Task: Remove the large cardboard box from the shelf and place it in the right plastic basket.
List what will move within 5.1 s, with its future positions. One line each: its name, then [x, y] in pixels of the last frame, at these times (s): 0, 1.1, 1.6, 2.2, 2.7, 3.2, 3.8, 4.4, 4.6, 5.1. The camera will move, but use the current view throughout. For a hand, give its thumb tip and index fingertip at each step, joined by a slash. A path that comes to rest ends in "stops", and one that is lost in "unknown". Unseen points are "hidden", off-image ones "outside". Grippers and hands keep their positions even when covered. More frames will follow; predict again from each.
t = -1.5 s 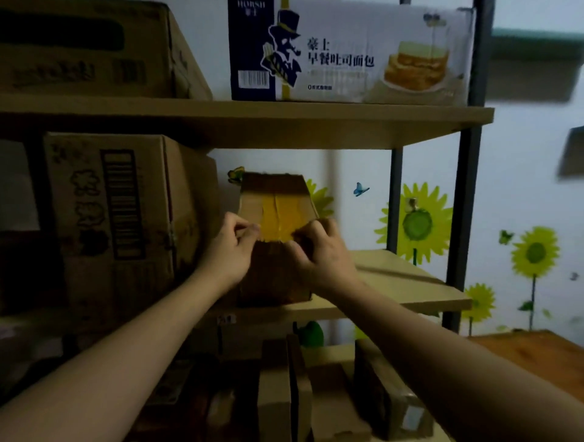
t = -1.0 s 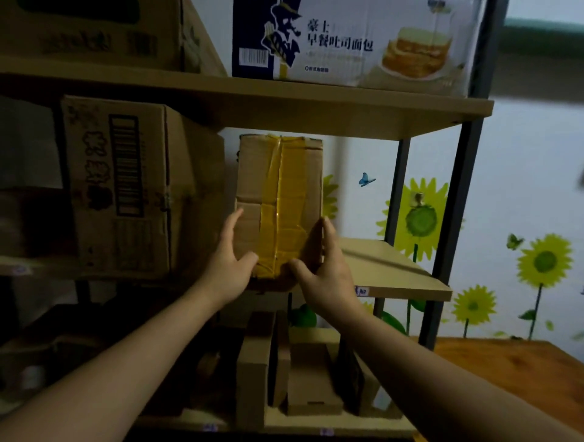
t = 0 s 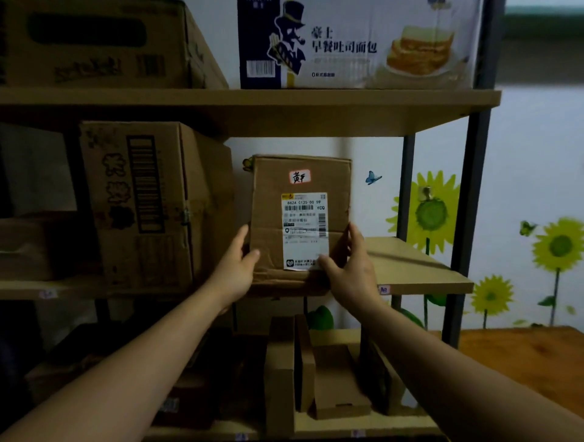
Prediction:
cardboard box with yellow tape: [300, 223] [273, 247] [262, 243] [277, 245] stops
large printed cardboard box: [153, 206] [153, 206] [138, 210] [132, 212] [92, 230] outside outside [53, 292] [62, 296] [55, 293]
left hand: [257, 251]/[245, 224] [212, 188]/[203, 150] [97, 159]/[66, 110] [84, 125]/[88, 116] [47, 148]/[12, 89] outside outside outside/[52, 307] outside/[65, 355] outside/[26, 322]
right hand: [320, 254]/[347, 218] [266, 210]/[276, 171] [274, 236]/[276, 196] [138, 158]/[149, 114] [84, 154]/[116, 104] outside/[12, 117] outside outside/[42, 215] outside/[38, 217] outside/[108, 219]

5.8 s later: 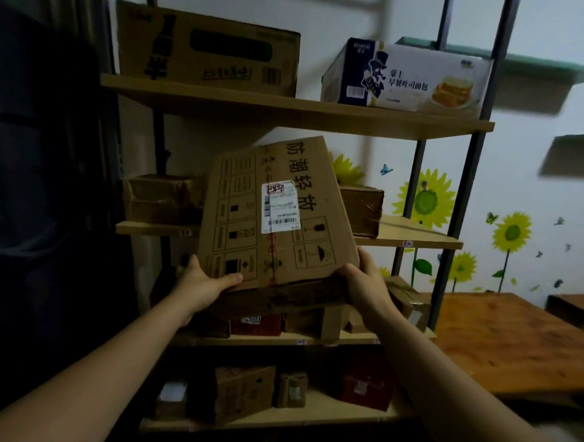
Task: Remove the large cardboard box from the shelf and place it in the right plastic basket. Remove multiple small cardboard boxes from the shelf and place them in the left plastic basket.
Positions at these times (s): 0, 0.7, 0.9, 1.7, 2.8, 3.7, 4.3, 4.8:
large printed cardboard box: [276, 223] [303, 194] [361, 191] outside outside outside outside outside
left hand: [246, 275]/[202, 255] [261, 287]/[213, 242] [311, 299]/[259, 246] outside outside outside outside outside
right hand: [334, 266]/[347, 244] [357, 281]/[378, 247] [416, 289]/[445, 262] outside outside outside outside outside

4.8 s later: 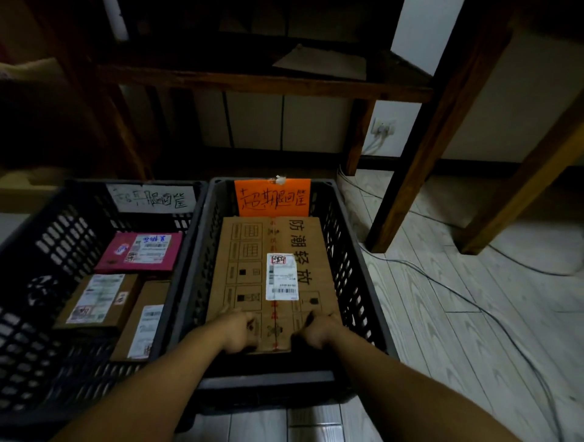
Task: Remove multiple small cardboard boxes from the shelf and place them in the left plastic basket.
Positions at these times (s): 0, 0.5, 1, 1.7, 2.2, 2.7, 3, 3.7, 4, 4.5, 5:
large printed cardboard box: [273, 281] [245, 227] [245, 227] hidden hidden hidden hidden hidden hidden hidden hidden
left hand: [264, 337]/[261, 312] [24, 145]/[36, 125] unknown
right hand: [289, 343]/[311, 323] [168, 117]/[227, 144] unknown

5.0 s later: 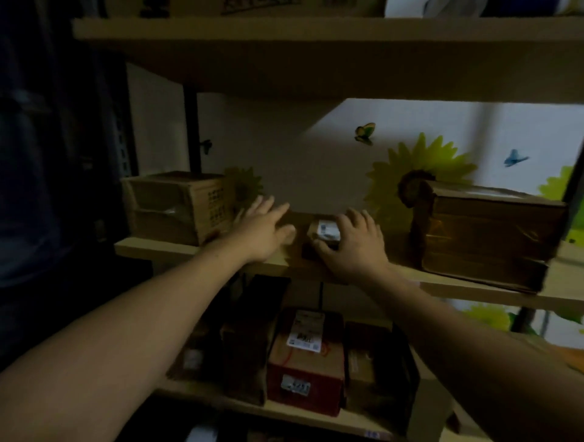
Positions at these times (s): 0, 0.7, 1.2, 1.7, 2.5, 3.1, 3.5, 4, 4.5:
creased cardboard box with printed characters: [178, 207] [186, 202] [228, 193] [233, 213] [216, 193] [209, 198] [203, 210] stops
small cardboard box with label and red-edged sticker: [193, 342] [193, 342] [193, 342] [193, 342] [193, 342] [193, 342] [193, 342] [193, 342] [195, 330]
left hand: [293, 221]/[287, 197] [162, 198]/[165, 174] [197, 193]/[186, 182] [191, 213]/[191, 202] [190, 208]/[181, 184] [162, 242]/[159, 203] [177, 186]/[172, 157] [150, 290]/[158, 272] [170, 343]/[182, 311]
right hand: [314, 237]/[334, 210] [175, 200]/[187, 179] [237, 208]/[246, 193] [239, 215]/[273, 175] [194, 204]/[237, 175] [202, 234]/[222, 184] [216, 201]/[229, 177] [163, 309]/[175, 276] [184, 347]/[206, 315]

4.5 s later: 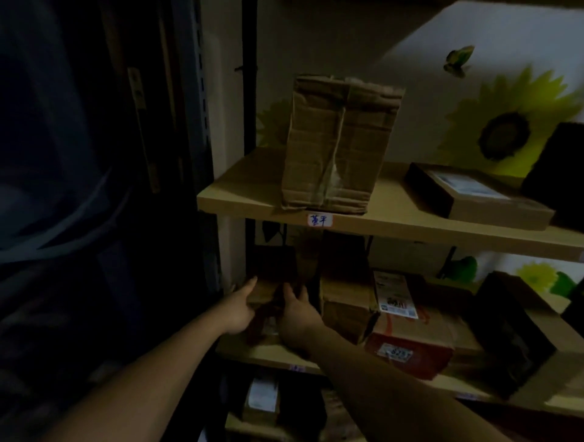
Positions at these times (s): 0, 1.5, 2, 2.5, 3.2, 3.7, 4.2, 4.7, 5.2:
small cardboard box with label and red-edged sticker: [270, 293] [295, 306] [285, 321] [265, 342] [265, 313] [258, 307] stops
long plain cardboard box with shipping label: [347, 287] [347, 287] [347, 287] [347, 287] [347, 287] [346, 306] [350, 315] [367, 375] [377, 349]
left hand: [252, 310]/[255, 274] [276, 342]/[257, 318] [234, 387]/[218, 321] [229, 390]/[242, 359] [250, 375]/[260, 318] [331, 327]/[330, 282] [325, 349]/[307, 312] [329, 370]/[323, 366] [344, 378]/[306, 341]
right hand: [272, 315]/[286, 279] [304, 358]/[342, 294] [322, 376]/[322, 323] [280, 384]/[295, 342] [269, 377]/[281, 318] [337, 344]/[353, 304] [347, 370]/[394, 315] [326, 432]/[390, 361] [384, 402]/[435, 352]

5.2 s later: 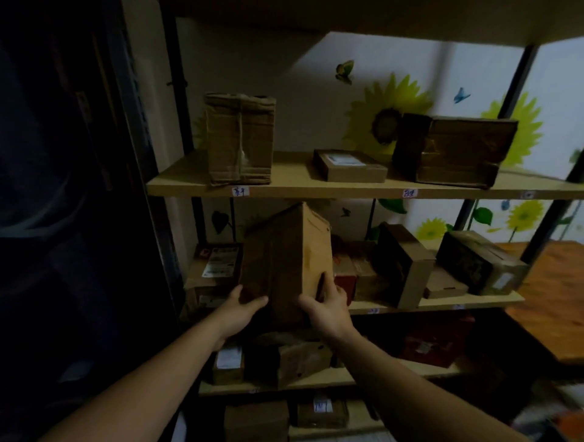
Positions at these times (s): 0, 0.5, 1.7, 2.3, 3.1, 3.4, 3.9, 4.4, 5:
long plain cardboard box with shipping label: [287, 269] [263, 277] [275, 272] [263, 258] [257, 238] [254, 238] [261, 236] [267, 246] [269, 259]
left hand: [268, 292]/[245, 281] [239, 277]/[243, 271] [243, 305]/[231, 278] [247, 291]/[227, 269] [246, 265]/[230, 246] [242, 273]/[229, 252] [249, 261]/[235, 240] [254, 266]/[244, 247] [253, 289]/[254, 276]
right hand: [289, 294]/[326, 267] [289, 289]/[281, 273] [295, 307]/[312, 270] [275, 296]/[295, 257] [271, 260]/[286, 236] [274, 273]/[289, 245] [284, 264]/[298, 241] [292, 274]/[299, 256] [291, 299]/[292, 272]

